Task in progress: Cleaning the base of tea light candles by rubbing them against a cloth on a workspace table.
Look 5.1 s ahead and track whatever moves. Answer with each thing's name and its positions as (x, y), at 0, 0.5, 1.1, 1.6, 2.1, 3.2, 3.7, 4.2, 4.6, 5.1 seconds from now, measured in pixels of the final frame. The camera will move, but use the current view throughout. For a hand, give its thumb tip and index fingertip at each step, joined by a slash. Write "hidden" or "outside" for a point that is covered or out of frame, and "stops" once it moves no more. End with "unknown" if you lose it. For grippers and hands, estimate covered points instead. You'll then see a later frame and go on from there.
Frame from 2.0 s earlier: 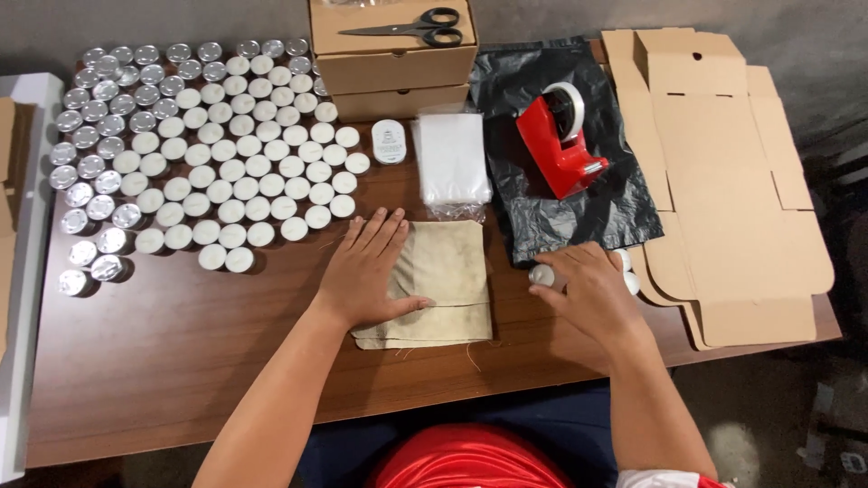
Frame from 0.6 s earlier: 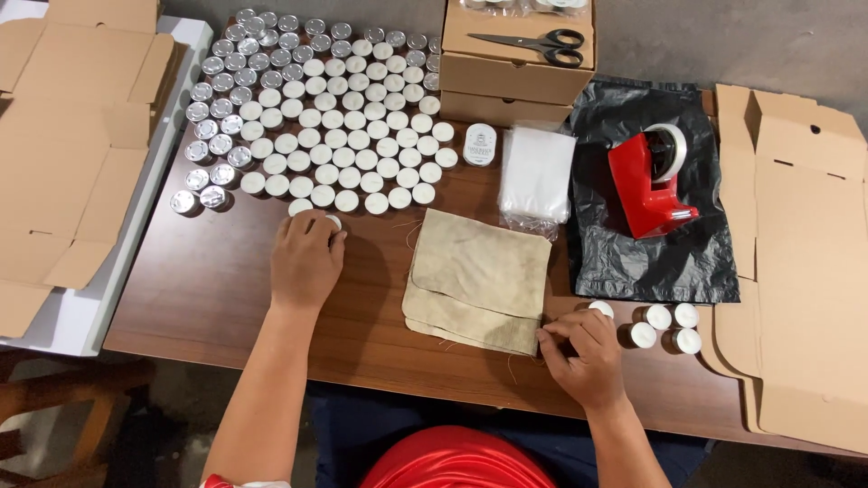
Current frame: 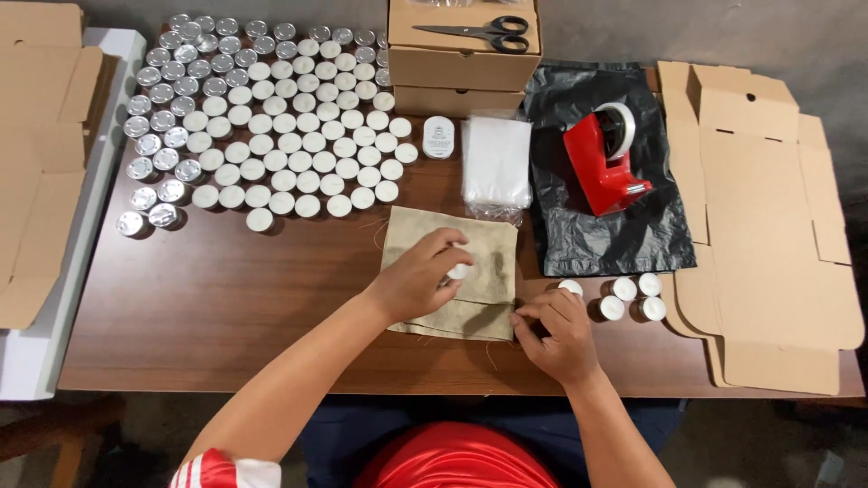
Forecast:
white tea light candle in metal cup: (457, 270) (469, 263) (457, 264) (465, 242) (458, 241) (448, 254) (465, 229) (446, 263) (457, 247) (452, 255)
left hand: (457, 284)/(469, 263) (455, 293)/(446, 221) (447, 299)/(446, 219) (453, 299)/(446, 217) (451, 297)/(444, 214) (448, 292)/(442, 210) (454, 292)/(443, 209) (438, 291)/(443, 208) (455, 298)/(443, 211) (447, 295)/(439, 215)
right hand: (517, 310)/(520, 316) (466, 274)/(464, 244) (448, 273)/(447, 255) (456, 252)/(460, 237) (453, 249)/(452, 228) (442, 268)/(439, 250) (454, 237)/(458, 219) (437, 274)/(435, 255) (444, 261)/(447, 239) (444, 265)/(442, 245)

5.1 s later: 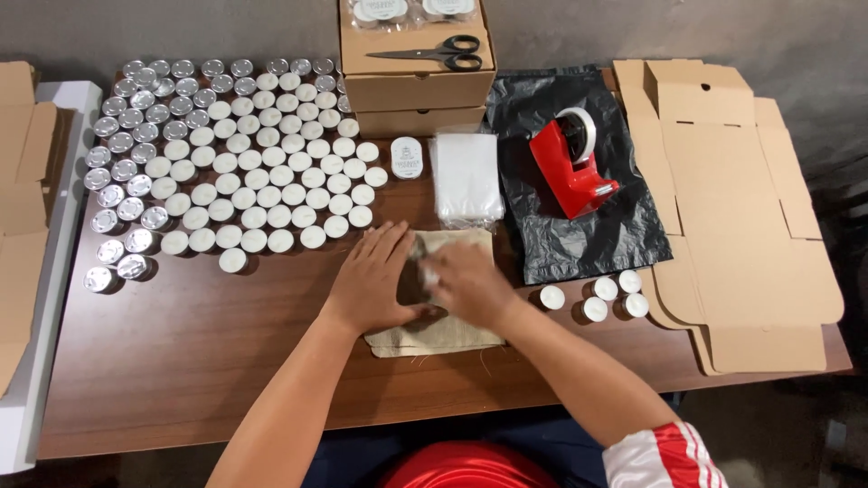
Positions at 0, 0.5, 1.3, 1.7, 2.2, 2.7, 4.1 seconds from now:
white tea light candle in metal cup: (430, 275) (440, 255) (420, 289) (426, 281) (422, 290) (442, 253) (427, 264)
left hand: (429, 317)/(413, 237) (403, 308)/(383, 248) (399, 318)/(379, 238) (415, 326)/(380, 239) (398, 315)/(383, 238) (409, 324)/(380, 240) (414, 321)/(380, 239)
right hand: (425, 286)/(420, 266) (436, 267)/(436, 245) (414, 303)/(410, 284) (417, 292)/(417, 271) (414, 306)/(405, 278) (436, 264)/(436, 241) (423, 275)/(421, 251)

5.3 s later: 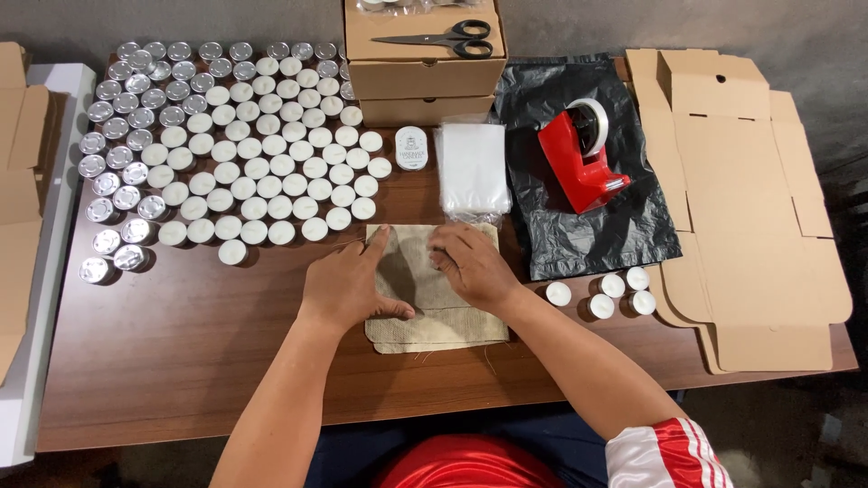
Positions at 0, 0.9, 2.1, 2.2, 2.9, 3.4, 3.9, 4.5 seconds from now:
right hand: (431, 250)/(427, 247) (441, 271)/(434, 246) (431, 272)/(442, 262) (437, 270)/(438, 248) (429, 272)/(429, 252) (437, 267)/(435, 243) (436, 270)/(435, 255) (428, 273)/(431, 249)

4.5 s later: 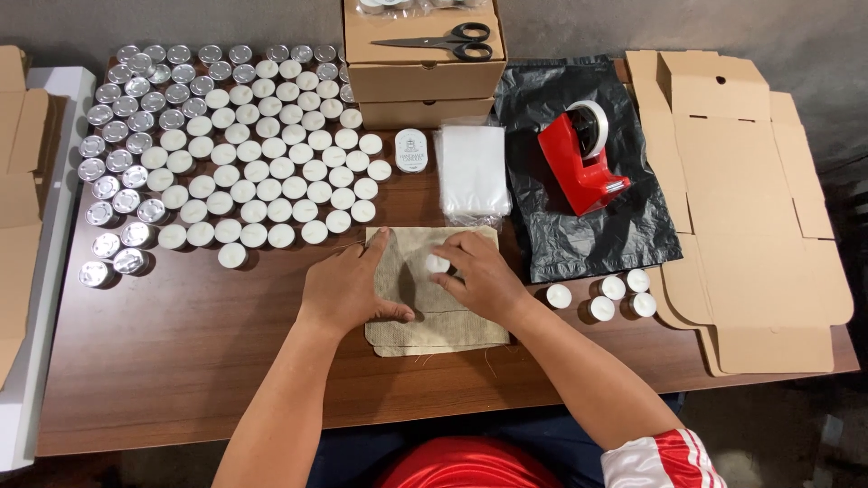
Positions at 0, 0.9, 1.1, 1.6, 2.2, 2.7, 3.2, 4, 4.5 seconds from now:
white tea light candle in metal cup: (437, 263) (430, 268) (437, 260) (425, 284) (436, 266) (432, 269) (432, 261) (433, 264) (434, 272)
left hand: (421, 320)/(383, 236) (417, 322)/(382, 234) (415, 321)/(382, 236) (398, 315)/(381, 236) (414, 321)/(382, 235) stops
right hand: (428, 276)/(431, 252) (421, 283)/(421, 260) (430, 273)/(430, 251) (420, 301)/(418, 276) (440, 273)/(432, 253) (430, 281)/(432, 260) (427, 275)/(428, 248) (429, 270)/(426, 252) (426, 280)/(430, 266)

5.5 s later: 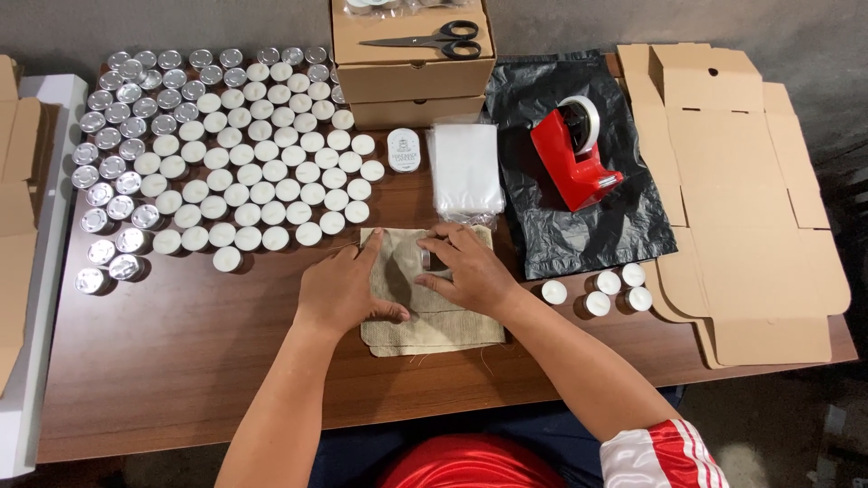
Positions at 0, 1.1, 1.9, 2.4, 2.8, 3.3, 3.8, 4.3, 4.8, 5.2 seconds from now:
white tea light candle in metal cup: (426, 259) (434, 267) (429, 264) (428, 267) (429, 266) (427, 259) (426, 256) (425, 257) (423, 260) (467, 325)
right hand: (416, 275)/(421, 243) (420, 280)/(421, 256) (431, 279)/(428, 255) (425, 274)/(426, 259) (417, 278)/(424, 260) (419, 273)/(425, 250) (419, 272)/(424, 246) (415, 276)/(423, 244) (419, 266)/(423, 248) (454, 342)/(447, 314)

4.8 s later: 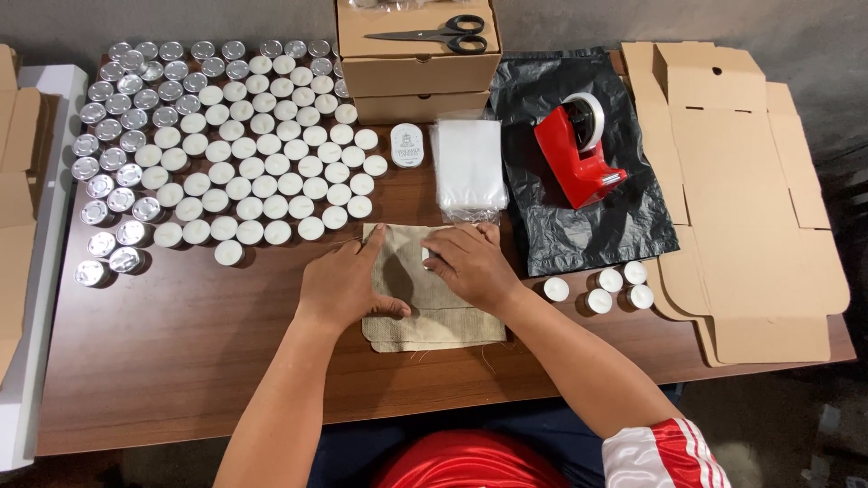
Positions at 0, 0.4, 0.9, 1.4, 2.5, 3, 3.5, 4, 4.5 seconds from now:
white tea light candle in metal cup: (426, 255) (469, 320) (556, 319) hidden hidden hidden hidden (561, 309) (561, 309)
white tea light candle in metal cup: (309, 228) (309, 228) (309, 228) (310, 230) (348, 241) (350, 246) (427, 271) (417, 296) (413, 294)
left hand: (416, 315)/(380, 233) (416, 313)/(379, 231) (414, 315)/(375, 231) (333, 238)/(311, 218) (335, 248)/(330, 229) (352, 258)/(344, 231) (428, 291)/(429, 260) (394, 270)/(413, 253) (375, 299)/(406, 257)
right hand: (422, 261)/(425, 243) (456, 338)/(449, 310) (543, 330)/(555, 318) (502, 324)/(507, 319) (504, 320)/(506, 310) (504, 320)/(507, 311) (503, 321)/(507, 309) (489, 330)/(492, 313) (414, 312)/(408, 283)

